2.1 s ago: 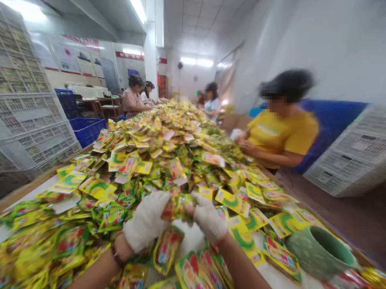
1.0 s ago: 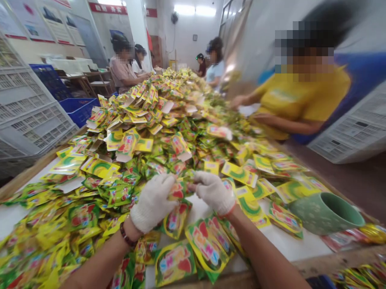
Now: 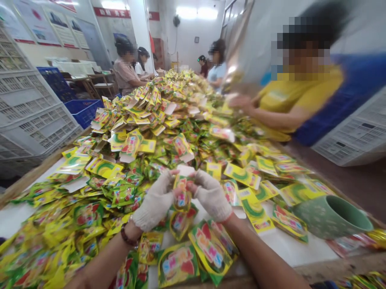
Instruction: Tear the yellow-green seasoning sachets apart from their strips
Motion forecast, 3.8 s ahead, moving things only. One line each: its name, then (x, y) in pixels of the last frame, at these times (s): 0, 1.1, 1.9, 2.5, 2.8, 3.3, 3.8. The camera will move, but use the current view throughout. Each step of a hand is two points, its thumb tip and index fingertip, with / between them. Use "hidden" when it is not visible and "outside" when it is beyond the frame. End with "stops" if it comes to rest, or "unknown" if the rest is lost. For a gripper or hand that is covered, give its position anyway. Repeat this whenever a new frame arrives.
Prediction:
yellow-green watermelon carton: (182, 191) (185, 195) (184, 194) (180, 191) (180, 194) (183, 213) (194, 211)
yellow-green watermelon carton: (241, 243) (241, 243) (241, 243) (241, 243) (241, 243) (241, 243) (252, 244)
left hand: (184, 186)/(181, 173) (192, 204)/(192, 199) (190, 200)/(193, 187) (185, 190)/(188, 180) (186, 192)/(188, 182) (189, 203)/(180, 203) (202, 227)/(189, 210)
right hand: (187, 183)/(187, 178) (190, 180)/(186, 177) (190, 180)/(185, 178) (190, 183)/(186, 167) (188, 188)/(183, 176) (215, 210)/(215, 206) (217, 254)/(218, 231)

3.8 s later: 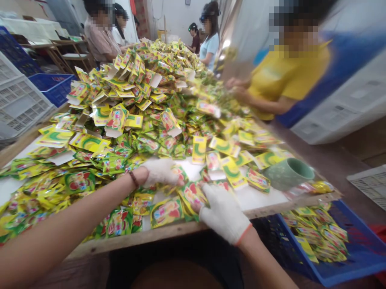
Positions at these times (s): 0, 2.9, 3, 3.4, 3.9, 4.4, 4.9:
yellow-green watermelon carton: (214, 164) (214, 164) (214, 164) (214, 164) (211, 167) (202, 154) (194, 153)
bunch of yellow-green sachets: hidden hidden hidden (114, 200) (114, 200) (110, 205) (153, 189)
left hand: (185, 185)/(175, 176) outside outside/(351, 246) (253, 245)/(245, 237) (190, 204)/(192, 200) (92, 212)/(75, 183) (155, 187)/(153, 163)
right hand: (197, 202)/(199, 189) outside unknown

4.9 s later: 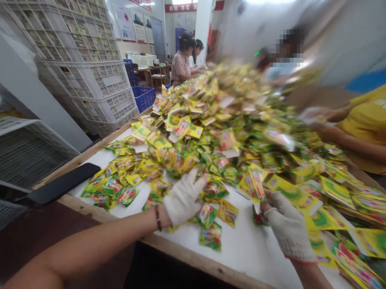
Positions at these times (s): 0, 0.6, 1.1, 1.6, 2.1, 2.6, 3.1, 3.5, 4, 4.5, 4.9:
yellow-green watermelon carton: (256, 185) (226, 197) (225, 215) (225, 215) (225, 215) (225, 215) (228, 221) (230, 188) (229, 192) (226, 185) (233, 193)
bunch of yellow-green sachets: (196, 201) (209, 219) (209, 219) hidden hidden hidden hidden hidden hidden hidden hidden
yellow-green sachet: hidden hidden hidden (229, 186) (229, 186) (232, 180) (249, 187) (255, 184) (240, 193) (238, 186) hidden
left hand: (202, 202)/(206, 177) (226, 192)/(222, 188) (226, 198)/(221, 195) (228, 179)/(220, 179) (225, 180)/(220, 182) (232, 183)/(225, 181) (220, 223)/(228, 200) (219, 195)/(219, 184) (219, 198)/(220, 191) (213, 193)/(220, 180) (227, 190)/(226, 191)
right hand: (259, 202)/(258, 193) (247, 182)/(238, 181) (247, 191)/(251, 191) (231, 188)/(229, 186) (241, 181)/(242, 181) (237, 183)/(238, 178) (248, 180)/(248, 183) (254, 177)/(254, 182) (239, 184)/(238, 189) (239, 186)/(232, 183) (237, 192)/(236, 197)

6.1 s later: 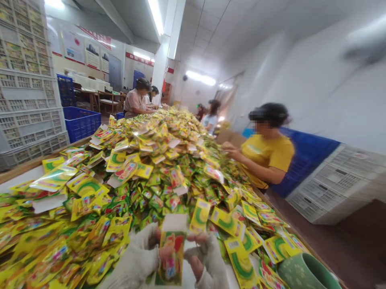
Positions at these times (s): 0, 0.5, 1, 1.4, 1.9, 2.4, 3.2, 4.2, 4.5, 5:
yellow-green watermelon carton: (171, 254) outside outside outside outside outside outside stops
yellow-green sachet: hidden hidden hidden hidden hidden hidden (168, 233) (168, 245) (176, 243) (187, 228)
yellow-green watermelon carton: hidden (179, 181) (179, 181) (179, 181) (179, 181) (179, 181) (179, 181) (179, 181) (179, 181) (186, 175)
left hand: (175, 250)/(165, 243) (181, 283)/(181, 267) (185, 287)/(180, 281) (181, 287)/outside outside outside (154, 255)/(157, 241) (172, 245)/(171, 234) (152, 222)/(152, 220) (188, 187)/(193, 183)
right hand: (191, 252)/(194, 240) outside/(194, 270) outside (194, 286)/(189, 286) outside outside (178, 233)/(177, 219) (168, 245)/(169, 229) (173, 243)/(171, 237) (183, 225)/(181, 217)

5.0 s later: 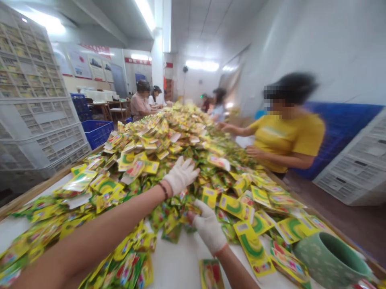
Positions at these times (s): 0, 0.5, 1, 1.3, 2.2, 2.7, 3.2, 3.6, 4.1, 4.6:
yellow-green sachet: (192, 214) (196, 211) (194, 215) (189, 225) (185, 216) hidden hidden hidden hidden hidden
yellow-green watermelon carton: (188, 166) (180, 210) (174, 219) (175, 228) (176, 221) (180, 221) (177, 226) (179, 232) (180, 232) (176, 227)
left hand: (191, 177)/(196, 172) (179, 208)/(185, 201) (171, 226)/(172, 206) (169, 237)/(177, 214) (177, 228)/(177, 209) (182, 218)/(179, 203) (182, 224)/(178, 207) (191, 241)/(189, 247) (192, 247)/(186, 248) (190, 235)/(186, 237)
right hand: (188, 211)/(186, 204) (195, 208)/(193, 204) (191, 209)/(192, 205) (187, 222)/(186, 223) (182, 224)/(179, 225) (188, 213)/(192, 206) (187, 215)/(188, 218) (185, 218)/(183, 206) (186, 215)/(182, 212) (188, 220)/(178, 210)

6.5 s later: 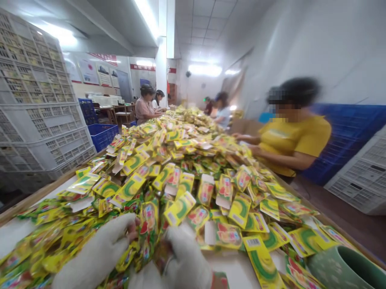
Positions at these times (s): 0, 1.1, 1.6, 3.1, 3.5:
yellow-green sachet: hidden (169, 263) (159, 266) (199, 220) (201, 215)
yellow-green watermelon carton: hidden hidden (164, 233) (191, 246) hidden
left hand: (134, 231)/(133, 237) (166, 273)/(167, 277) (159, 271)/(162, 248) (193, 214)/(193, 207) unknown
right hand: (162, 251)/(158, 248) (182, 246)/(177, 253) (166, 261)/(166, 251) (196, 214)/(195, 207) (200, 206)/(200, 202)

